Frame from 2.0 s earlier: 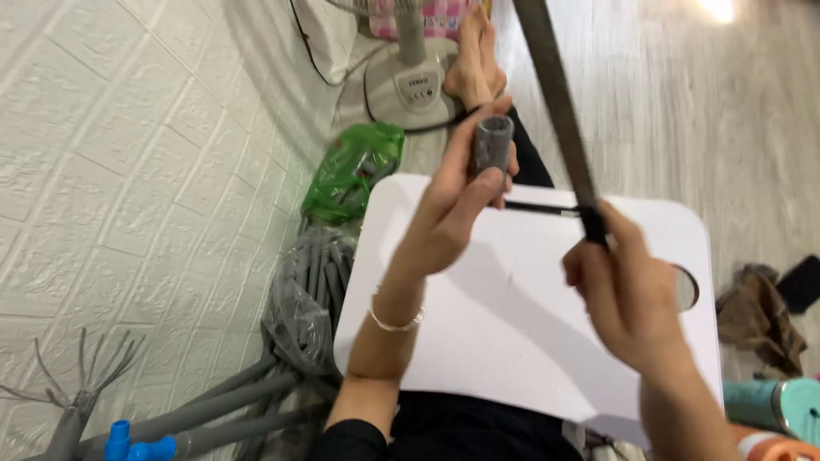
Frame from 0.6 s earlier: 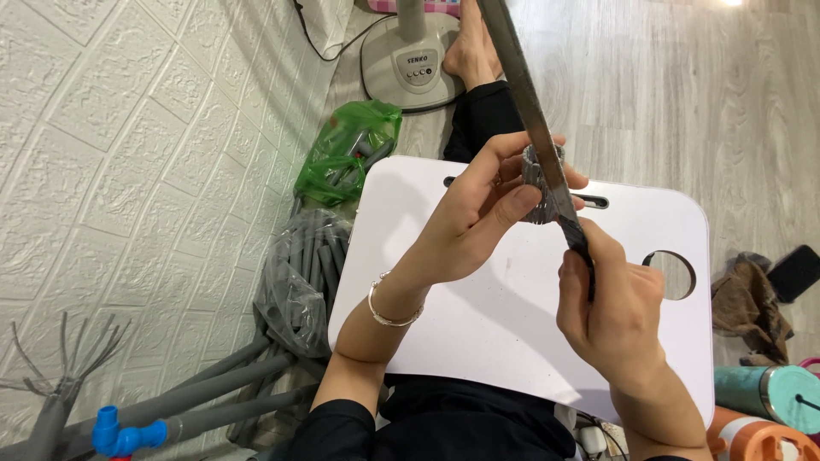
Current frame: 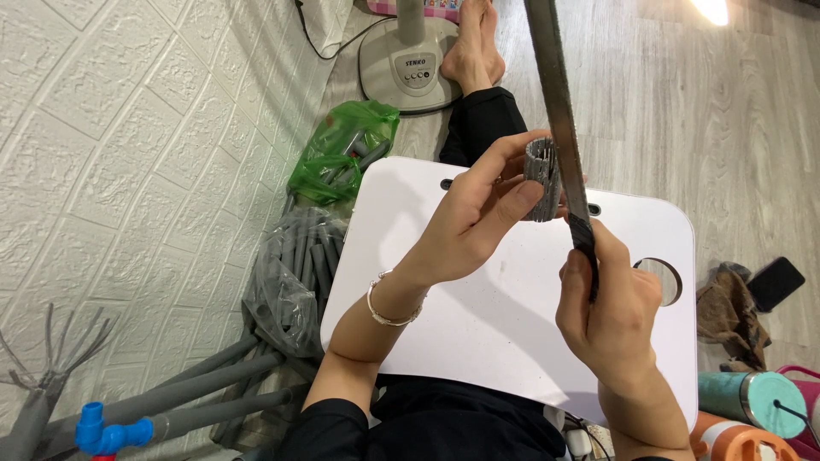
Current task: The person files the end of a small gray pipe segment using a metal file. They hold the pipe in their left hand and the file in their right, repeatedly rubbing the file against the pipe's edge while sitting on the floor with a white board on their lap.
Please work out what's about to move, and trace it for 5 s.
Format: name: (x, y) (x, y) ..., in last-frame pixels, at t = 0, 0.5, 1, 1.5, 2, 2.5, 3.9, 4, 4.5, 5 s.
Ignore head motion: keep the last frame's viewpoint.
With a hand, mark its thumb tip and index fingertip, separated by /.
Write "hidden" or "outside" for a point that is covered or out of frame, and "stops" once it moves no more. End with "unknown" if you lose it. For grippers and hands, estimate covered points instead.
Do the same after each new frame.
short gray slotted pipe segment: (542, 179) (535, 184) (542, 187) (558, 184) (588, 213) (590, 208) (561, 196) (560, 196) (559, 191) (557, 187)
long metal file with black handle: (564, 131) (601, 134) (601, 132) (650, 121) (716, 140) (684, 120) (584, 148) stops
left hand: (536, 194)/(553, 137) (534, 197)/(557, 141) (530, 195)/(547, 122) (531, 200)/(527, 175) (547, 219)/(544, 203) (549, 236)/(540, 232) (552, 222)/(566, 172) (553, 224)/(564, 172) (552, 222)/(563, 168) (550, 218)/(558, 162)
right hand: (577, 253)/(580, 216) (590, 250)/(597, 212) (591, 251)/(596, 216) (584, 244)/(608, 204) (607, 238)/(622, 202) (612, 227)/(622, 179) (598, 274)/(622, 210) (600, 273)/(622, 208) stops

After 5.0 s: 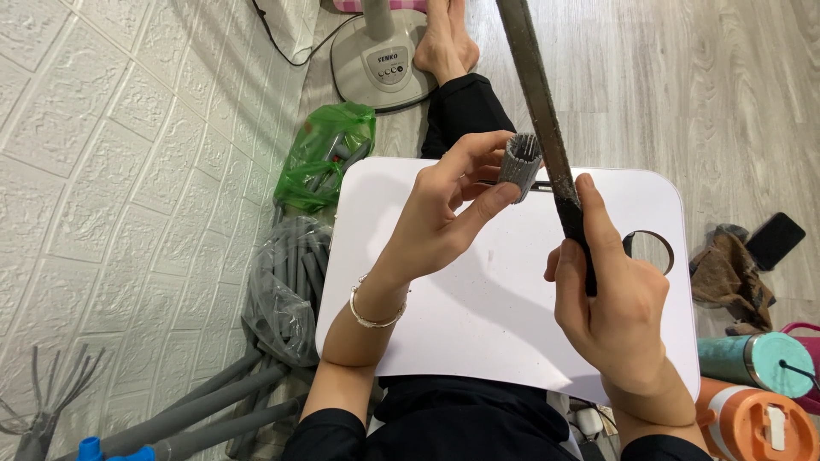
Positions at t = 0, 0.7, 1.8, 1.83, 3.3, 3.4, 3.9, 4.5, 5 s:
short gray slotted pipe segment: (519, 166) (506, 155) (490, 142) (489, 150) (478, 236) (480, 236) (466, 245) (451, 229) (455, 228)
long metal file with black handle: (546, 122) (516, 120) (513, 125) (510, 127) (495, 199) (495, 199) (577, 198) (477, 232) (481, 234)
left hand: (516, 199)/(517, 141) (504, 182)/(504, 128) (489, 166)/(496, 124) (489, 175)/(494, 131) (475, 247)/(473, 222) (475, 246)/(473, 221) (457, 254)/(462, 231) (447, 242)/(451, 214) (453, 242)/(452, 212)
right hand: (574, 246)/(592, 179) (554, 248)/(564, 180) (528, 240)/(545, 174) (527, 246)/(543, 181) (498, 290)/(508, 240) (500, 292)/(509, 243) (555, 276)/(578, 231) (500, 326)/(505, 272) (499, 324)/(507, 273)

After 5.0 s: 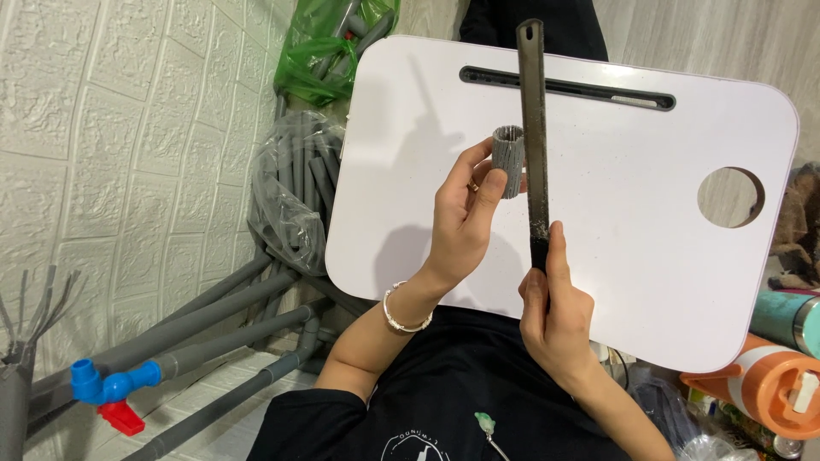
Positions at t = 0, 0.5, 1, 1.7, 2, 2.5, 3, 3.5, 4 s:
short gray slotted pipe segment: (507, 160) (511, 163) (512, 163) (500, 161) (509, 156) (517, 161) (509, 147) (538, 168) (538, 178)
long metal file with black handle: (536, 169) (543, 170) (543, 170) (525, 175) (531, 159) (541, 149) (530, 154) (564, 136) (561, 136)
left hand: (504, 180)/(507, 138) (506, 183)/(509, 141) (508, 184)/(508, 142) (500, 181)/(497, 143) (504, 176)/(504, 137) (507, 181)/(513, 138) (499, 167)/(499, 126) (526, 187)/(530, 147) (529, 194)/(533, 154)
right hand: (537, 277)/(560, 223) (539, 277)/(563, 226) (539, 279)/(562, 226) (535, 283)/(554, 225) (536, 268)/(552, 212) (534, 262)/(554, 205) (526, 267)/(545, 212) (549, 256)/(577, 196) (546, 255)/(577, 195)

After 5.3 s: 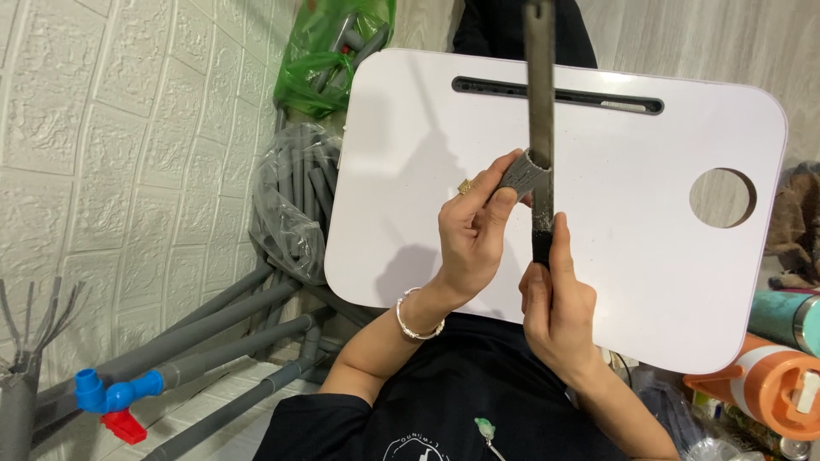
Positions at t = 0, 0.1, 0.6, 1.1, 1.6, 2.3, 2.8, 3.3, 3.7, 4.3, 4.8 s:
short gray slotted pipe segment: (523, 175) (521, 174) (518, 160) (514, 158) (508, 148) (505, 141) (489, 162) (500, 163) (495, 181) (459, 153) (476, 182)
long metal file with black handle: (542, 147) (539, 147) (540, 164) (533, 172) (530, 172) (529, 174) (573, 177) (618, 115) (611, 153) (639, 172) (639, 172)
left hand: (509, 189)/(516, 152) (508, 188)/(513, 151) (512, 185)/(513, 141) (500, 175)/(504, 137) (500, 172)/(498, 128) (496, 164)/(495, 120) (461, 165)/(495, 130) (488, 179)/(499, 141) (487, 206)/(488, 136) (462, 172)/(453, 142) (478, 202)/(475, 156)
right hand: (544, 269)/(563, 212) (542, 268)/(562, 211) (534, 282)/(558, 225) (536, 279)/(551, 223) (529, 281)/(552, 227) (530, 283)/(552, 227) (595, 273)/(595, 223) (631, 203)/(658, 160) (635, 218)/(643, 204) (581, 301)/(576, 249) outside/(548, 457)

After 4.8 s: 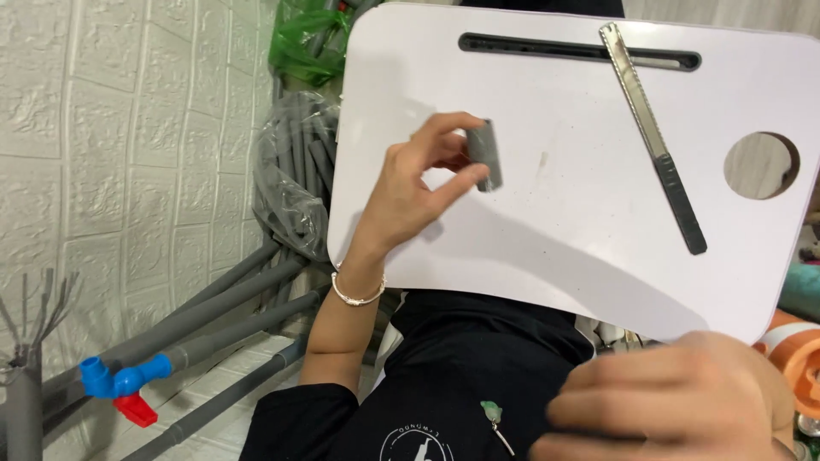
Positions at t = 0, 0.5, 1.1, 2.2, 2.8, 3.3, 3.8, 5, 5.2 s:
short gray slotted pipe segment: (483, 155) (568, 163) (579, 167) (581, 173) (591, 165) (579, 144) (567, 148) (562, 143) (562, 139)
long metal file with black handle: (653, 141) (653, 141) (653, 141) (653, 141) (653, 141) (649, 142) (724, 107) (615, 128) (616, 120)
left hand: (486, 177)/(482, 126) (550, 191)/(588, 133) (565, 195)/(587, 127) (577, 201)/(594, 133) (566, 189)/(552, 160) (562, 191)/(572, 136) (556, 191)/(564, 106) (565, 180)/(556, 119) (562, 171)/(551, 117)
right hand: (575, 455)/(550, 449) (577, 174)/(561, 147) (581, 176)/(561, 153) (589, 182)/(566, 156) (617, 190)/(616, 137) (664, 210)/(681, 188) (678, 248)/(709, 198) (605, 268)/(644, 216) (601, 263)/(639, 214)

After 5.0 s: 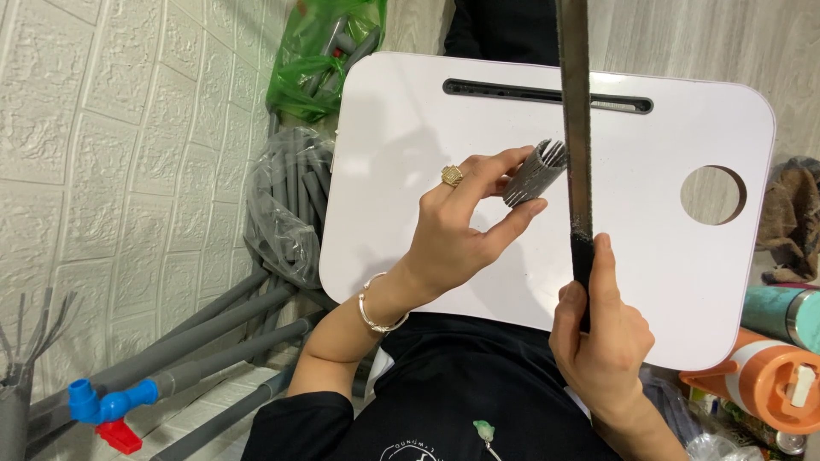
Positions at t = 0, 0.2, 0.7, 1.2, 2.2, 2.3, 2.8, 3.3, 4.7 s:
short gray slotted pipe segment: (534, 174) (534, 170) (537, 169) (536, 169) (516, 144) (518, 140) (518, 132) (510, 172) (471, 144)
long metal file with black handle: (579, 160) (580, 154) (579, 152) (575, 150) (535, 145) (536, 148) (542, 141) (541, 163) (501, 175)
left hand: (539, 206)/(528, 153) (536, 199)/(524, 151) (540, 202)/(528, 152) (541, 203)/(525, 153) (519, 169)/(512, 124) (519, 165)/(511, 123) (522, 161)/(514, 121) (519, 186)/(531, 154) (463, 157)/(496, 139)
right hand: (580, 286)/(611, 238) (576, 282)/(606, 235) (575, 281)/(607, 229) (572, 274)/(602, 227) (547, 265)/(559, 219) (544, 266)/(558, 222) (543, 258)/(562, 211) (537, 263)/(515, 248) (516, 259)/(495, 249)

